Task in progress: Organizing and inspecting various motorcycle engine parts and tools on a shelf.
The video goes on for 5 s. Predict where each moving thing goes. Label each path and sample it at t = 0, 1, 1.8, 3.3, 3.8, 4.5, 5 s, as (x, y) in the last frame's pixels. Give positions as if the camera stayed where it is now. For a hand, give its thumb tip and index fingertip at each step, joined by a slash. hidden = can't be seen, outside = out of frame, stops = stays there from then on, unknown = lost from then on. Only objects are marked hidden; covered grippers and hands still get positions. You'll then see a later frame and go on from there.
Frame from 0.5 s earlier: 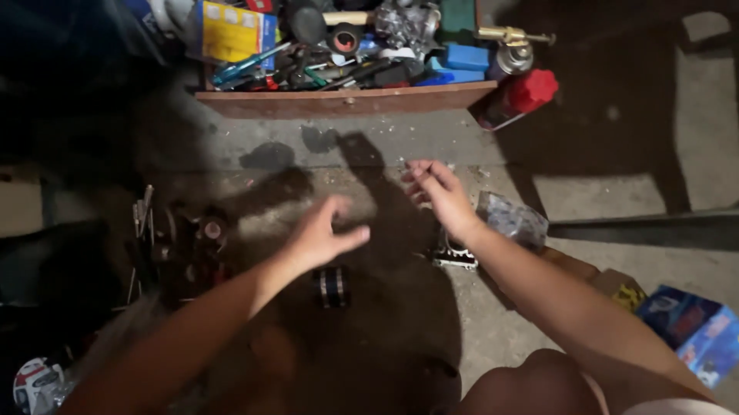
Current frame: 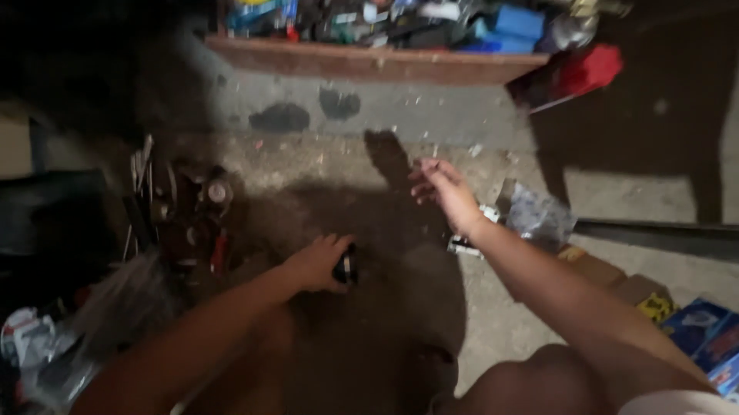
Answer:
blue piston ring compressor with silver bands: (344, 265) (442, 181) (480, 197) (684, 260) outside outside outside
motorcycle engine cylinder block: (471, 234) (471, 234) (501, 224) outside outside outside outside
left hand: (344, 294)/(350, 239) (444, 194)/(438, 145) (478, 193)/(470, 180) (661, 244)/(660, 206) outside outside outside
right hand: (429, 165)/(417, 163) (494, 173)/(482, 168) (513, 223)/(520, 202) outside outside outside outside

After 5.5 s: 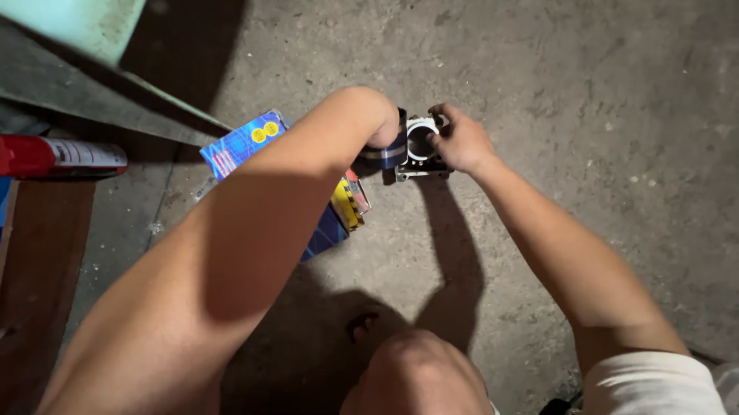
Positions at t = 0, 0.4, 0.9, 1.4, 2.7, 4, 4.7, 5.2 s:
blue piston ring compressor with silver bands: (388, 148) (377, 170) (379, 160) (376, 163) hidden hidden hidden hidden
motorcycle engine cylinder block: (423, 148) (422, 151) (423, 189) (423, 189) (423, 189) hidden hidden hidden
left hand: (383, 172)/(382, 174) (376, 162)/(376, 159) (374, 160)/(382, 159) (386, 148)/(383, 129) outside outside outside outside
right hand: (431, 137)/(434, 111) (429, 143)/(419, 102) (380, 179)/(377, 122) (380, 183)/(376, 129) (176, 224)/(144, 149) outside outside outside

